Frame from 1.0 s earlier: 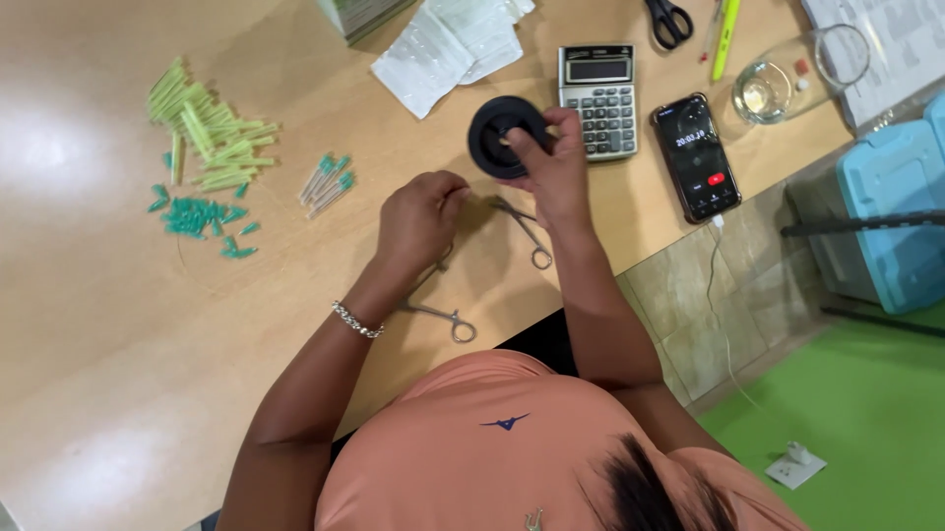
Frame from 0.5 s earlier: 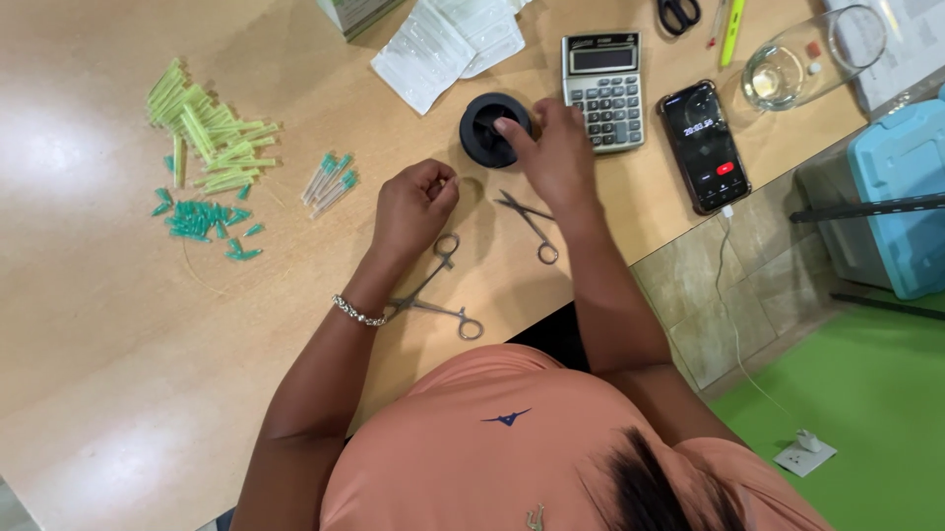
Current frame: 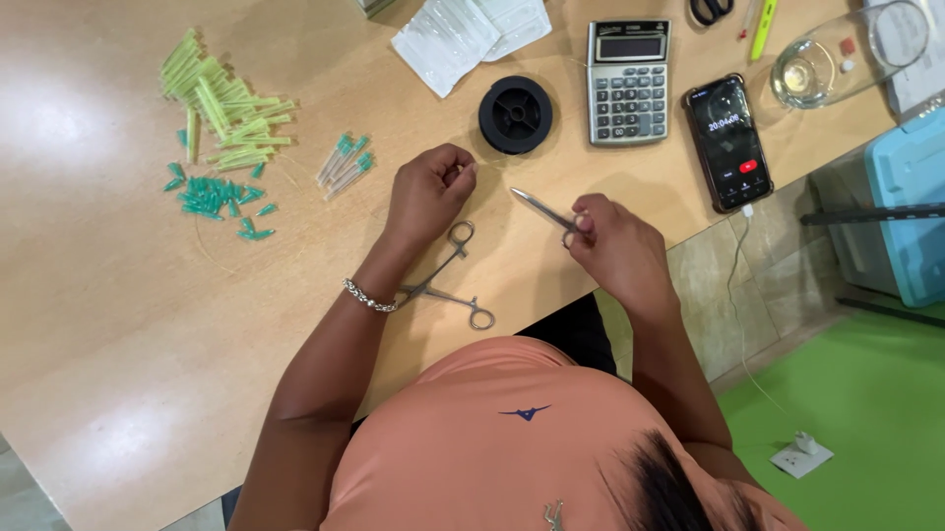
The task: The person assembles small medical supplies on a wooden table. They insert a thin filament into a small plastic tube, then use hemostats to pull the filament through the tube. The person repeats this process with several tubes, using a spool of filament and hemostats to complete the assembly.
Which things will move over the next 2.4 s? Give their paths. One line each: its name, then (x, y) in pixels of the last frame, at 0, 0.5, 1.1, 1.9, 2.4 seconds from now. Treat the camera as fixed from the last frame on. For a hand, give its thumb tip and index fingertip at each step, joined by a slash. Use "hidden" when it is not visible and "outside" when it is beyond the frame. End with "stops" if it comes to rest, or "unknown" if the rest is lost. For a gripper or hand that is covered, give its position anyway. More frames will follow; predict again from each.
small steel scissors: (552, 215) (544, 224) (518, 200) (526, 250) (526, 250)
left hand: (474, 174)/(471, 173) (475, 173)/(473, 173) (469, 181)/(466, 181) (317, 293)/(252, 223) (262, 282)/(279, 203)
right hand: (576, 239)/(581, 211) (533, 237)/(540, 229) (511, 234)/(517, 228) (478, 220)/(485, 151) (437, 242)/(360, 176)

